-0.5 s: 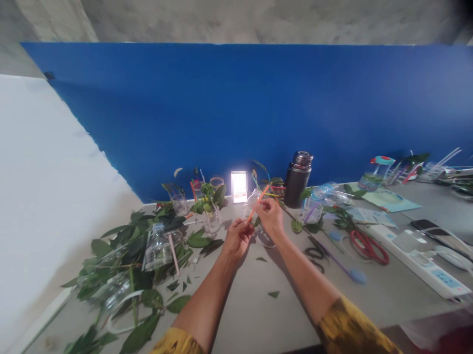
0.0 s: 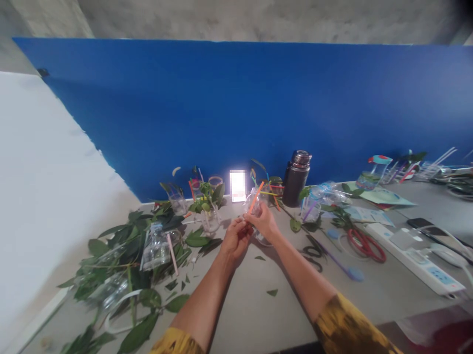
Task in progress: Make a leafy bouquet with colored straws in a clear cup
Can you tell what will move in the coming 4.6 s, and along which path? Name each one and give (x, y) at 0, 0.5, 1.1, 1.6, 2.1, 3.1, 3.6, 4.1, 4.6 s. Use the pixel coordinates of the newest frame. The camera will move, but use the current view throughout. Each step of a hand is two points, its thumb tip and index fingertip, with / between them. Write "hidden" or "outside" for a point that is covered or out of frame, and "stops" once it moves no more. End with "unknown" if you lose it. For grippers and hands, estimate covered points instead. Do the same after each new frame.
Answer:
orange straw: (256, 199) (256, 197) (254, 198) (260, 198) (258, 199) (251, 203) (249, 203) stops
left hand: (247, 222)/(243, 220) (250, 222)/(242, 211) (249, 221)/(242, 214) (252, 222)/(245, 212) (251, 222)/(241, 207) (251, 222)/(243, 211) (249, 221)/(240, 210) (254, 221)/(246, 214) (249, 220)/(247, 217)
right hand: (244, 214)/(252, 206) (246, 214)/(253, 206) (246, 212)/(247, 204) (250, 209)/(252, 210) (248, 209)/(252, 207) (246, 215)/(249, 205) (253, 210)/(249, 205) stops

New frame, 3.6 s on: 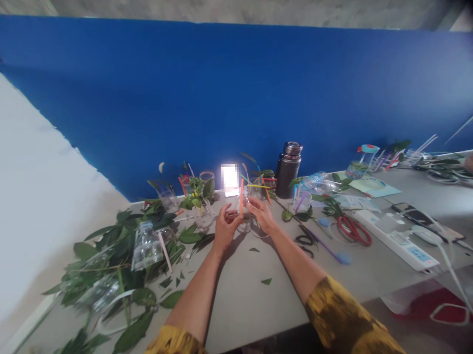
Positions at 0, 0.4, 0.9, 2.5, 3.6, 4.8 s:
left hand: (242, 215)/(233, 205) (246, 215)/(239, 209) (242, 214)/(240, 211) (242, 215)/(241, 218) (241, 215)/(239, 217) (241, 213)/(241, 212)

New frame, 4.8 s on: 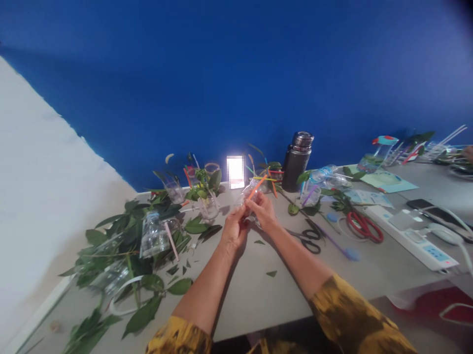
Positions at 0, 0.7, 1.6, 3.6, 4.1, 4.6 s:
orange straw: (253, 192) (257, 192) (252, 192) (231, 206) stops
clear cut plastic bottle top: (249, 197) (251, 196) (250, 197) (239, 210) stops
left hand: (247, 206)/(247, 205) (245, 205)/(245, 206) (239, 206)/(238, 208) (215, 198)/(221, 205) stops

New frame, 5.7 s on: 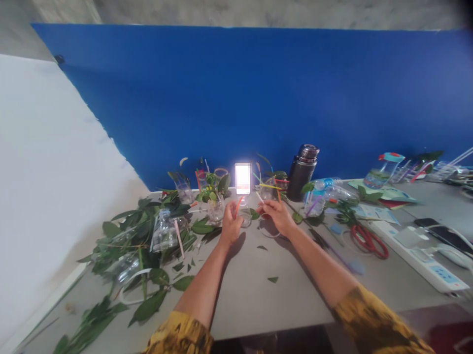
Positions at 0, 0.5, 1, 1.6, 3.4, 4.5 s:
right hand: (260, 206)/(258, 204) (252, 216)/(250, 215) (248, 216)/(246, 216) (245, 217)/(248, 211) (245, 220)/(247, 204) (245, 220)/(248, 204)

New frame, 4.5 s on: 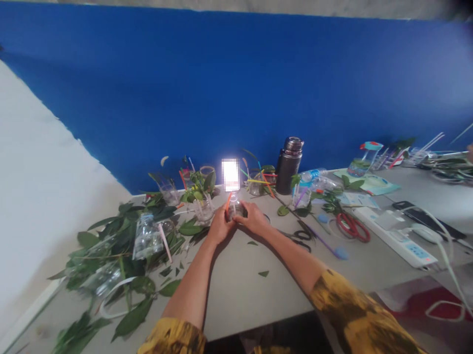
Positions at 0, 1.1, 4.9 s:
right hand: (235, 218)/(237, 202) (236, 218)/(236, 203) (299, 177)/(296, 182)

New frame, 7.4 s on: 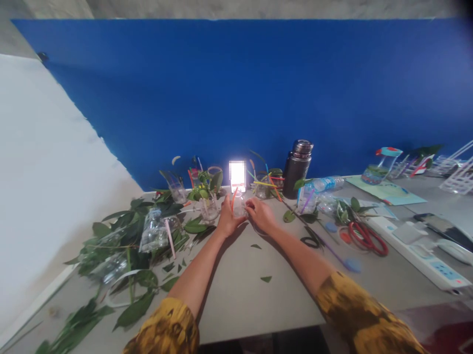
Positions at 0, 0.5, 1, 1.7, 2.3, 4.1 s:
right hand: (247, 208)/(244, 205) (246, 208)/(245, 207) (248, 208)/(245, 207) (247, 209)/(246, 209) (247, 213)/(244, 199) (269, 188)/(268, 182)

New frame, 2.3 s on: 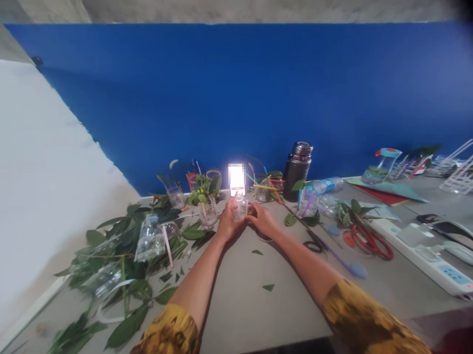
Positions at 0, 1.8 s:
right hand: (247, 218)/(244, 203) (269, 191)/(268, 185)

